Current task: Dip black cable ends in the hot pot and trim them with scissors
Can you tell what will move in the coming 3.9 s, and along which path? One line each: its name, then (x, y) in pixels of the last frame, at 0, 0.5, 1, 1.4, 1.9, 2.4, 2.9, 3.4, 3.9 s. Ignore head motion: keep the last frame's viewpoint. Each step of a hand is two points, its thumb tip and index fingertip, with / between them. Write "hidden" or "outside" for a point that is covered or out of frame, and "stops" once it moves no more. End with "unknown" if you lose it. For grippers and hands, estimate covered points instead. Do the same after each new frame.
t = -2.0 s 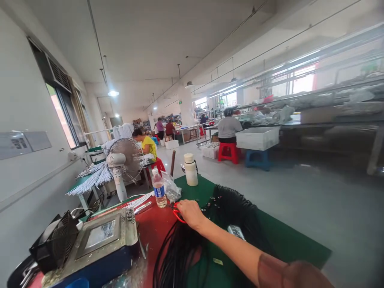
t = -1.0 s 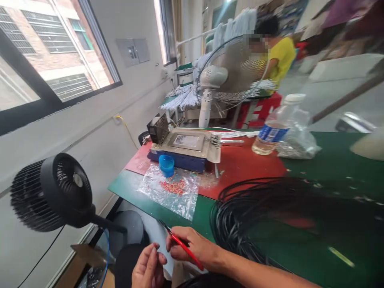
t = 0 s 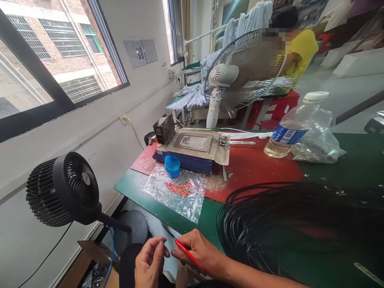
single black cable: (163, 241) (174, 255) (174, 254) (175, 261) (174, 258) (173, 258) (171, 254) stops
left hand: (163, 243)/(164, 241) (172, 256)/(171, 250) (173, 255)/(173, 253) (172, 261)/(176, 261) (171, 257)/(174, 255) (170, 255)/(172, 253) (170, 254)/(167, 249) stops
right hand: (172, 252)/(187, 261) (173, 243)/(181, 261) (172, 250)/(184, 264) (173, 256)/(186, 271) (171, 248)/(183, 267) (173, 247)/(185, 269) (172, 250)/(180, 266) (172, 258)/(182, 267) (172, 247)/(180, 264)

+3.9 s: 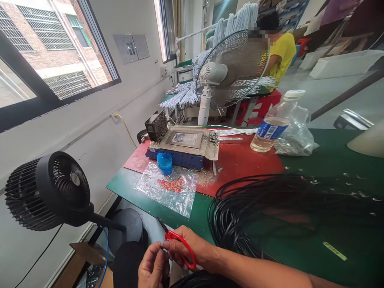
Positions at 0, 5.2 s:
red-handled scissors: (176, 241) (188, 127)
single black cable: (164, 248) (188, 161)
right hand: (164, 242)/(173, 258) (182, 127)/(188, 130)

